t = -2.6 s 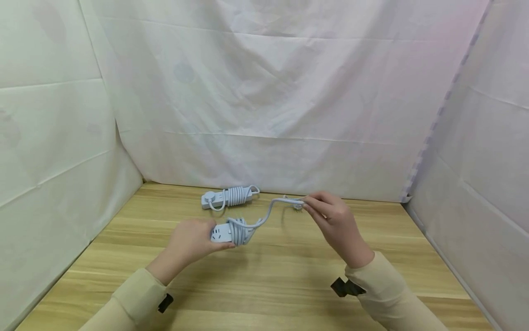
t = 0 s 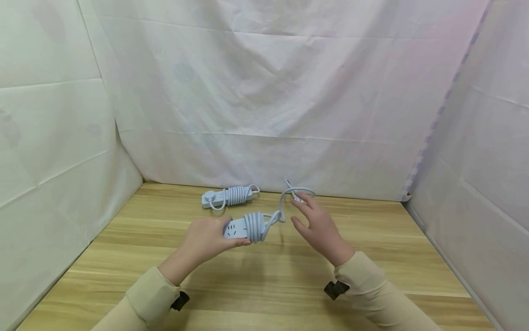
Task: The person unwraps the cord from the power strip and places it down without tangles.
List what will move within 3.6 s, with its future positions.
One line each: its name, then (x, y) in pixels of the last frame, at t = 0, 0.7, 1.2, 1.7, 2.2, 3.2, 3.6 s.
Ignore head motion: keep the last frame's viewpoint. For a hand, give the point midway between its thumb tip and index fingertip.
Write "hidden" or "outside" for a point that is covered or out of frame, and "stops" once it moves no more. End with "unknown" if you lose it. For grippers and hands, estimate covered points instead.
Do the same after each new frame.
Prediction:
left hand: (237, 242) (245, 244) (250, 238) (248, 237) (247, 235) (244, 222) (245, 227)
right hand: (292, 210) (266, 227) (257, 249) (249, 255) (251, 255) (270, 241) (276, 228)

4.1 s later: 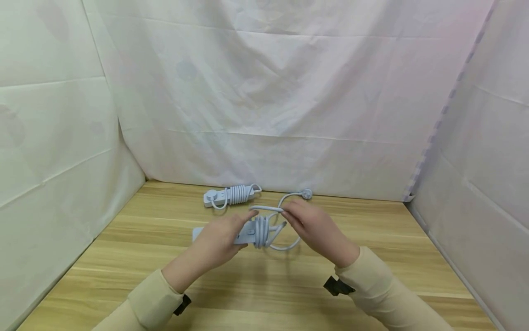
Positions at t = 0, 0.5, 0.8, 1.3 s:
white power strip with cord: (240, 234) (241, 236) (243, 235) (242, 223)
left hand: (252, 230) (260, 239) (257, 234) (249, 218)

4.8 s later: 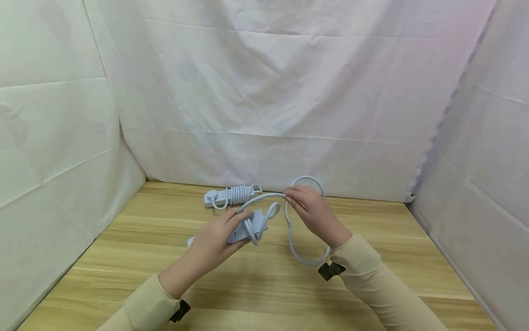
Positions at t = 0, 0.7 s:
left hand: (251, 229) (242, 220)
right hand: (284, 198) (292, 212)

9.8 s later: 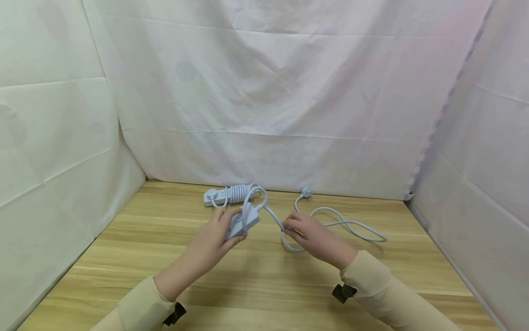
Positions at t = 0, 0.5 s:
left hand: (243, 225) (234, 218)

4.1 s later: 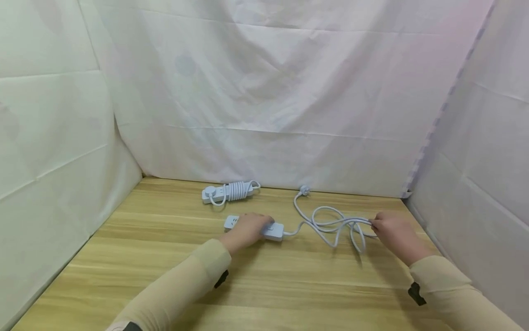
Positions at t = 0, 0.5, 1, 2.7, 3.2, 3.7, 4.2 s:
white power strip with cord: (255, 227) (256, 227) (267, 224) (282, 208) stops
left hand: (269, 233) (271, 232) (280, 231) (292, 208) (293, 206) (291, 208) (285, 202)
right hand: (374, 229) (368, 242) (344, 241) unknown

